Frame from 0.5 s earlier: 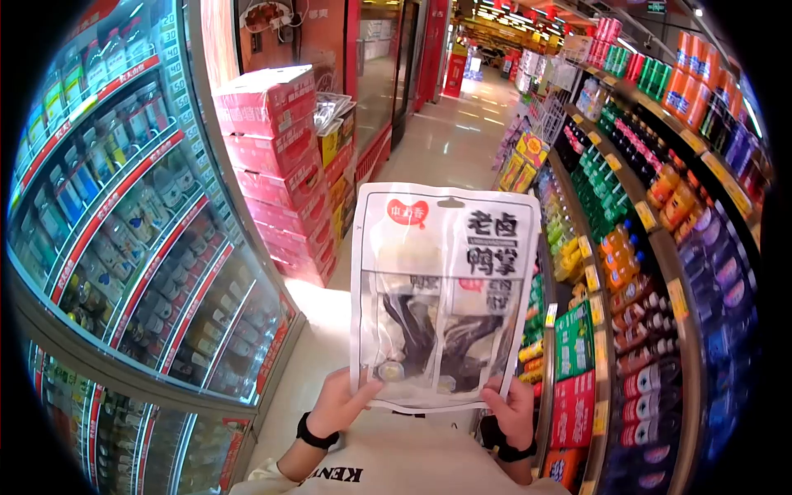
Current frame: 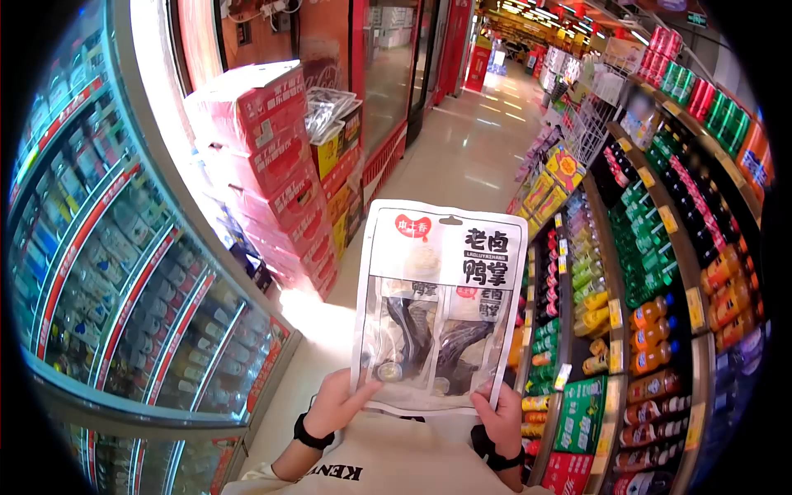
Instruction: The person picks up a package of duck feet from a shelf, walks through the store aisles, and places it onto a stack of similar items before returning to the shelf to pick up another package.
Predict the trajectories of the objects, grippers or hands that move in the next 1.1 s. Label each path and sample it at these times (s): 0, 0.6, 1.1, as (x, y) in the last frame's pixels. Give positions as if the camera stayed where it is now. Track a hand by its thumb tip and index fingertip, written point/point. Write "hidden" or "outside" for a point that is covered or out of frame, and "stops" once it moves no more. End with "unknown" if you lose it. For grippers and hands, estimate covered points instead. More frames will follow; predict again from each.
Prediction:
white package of duck feet: (439, 308) (387, 168) (390, 116)
left hand: (377, 381)/(373, 388) (357, 220)/(342, 221) (388, 151)/(368, 140)
right hand: (471, 397)/(476, 397) (422, 214)/(428, 213) (426, 141)/(427, 141)

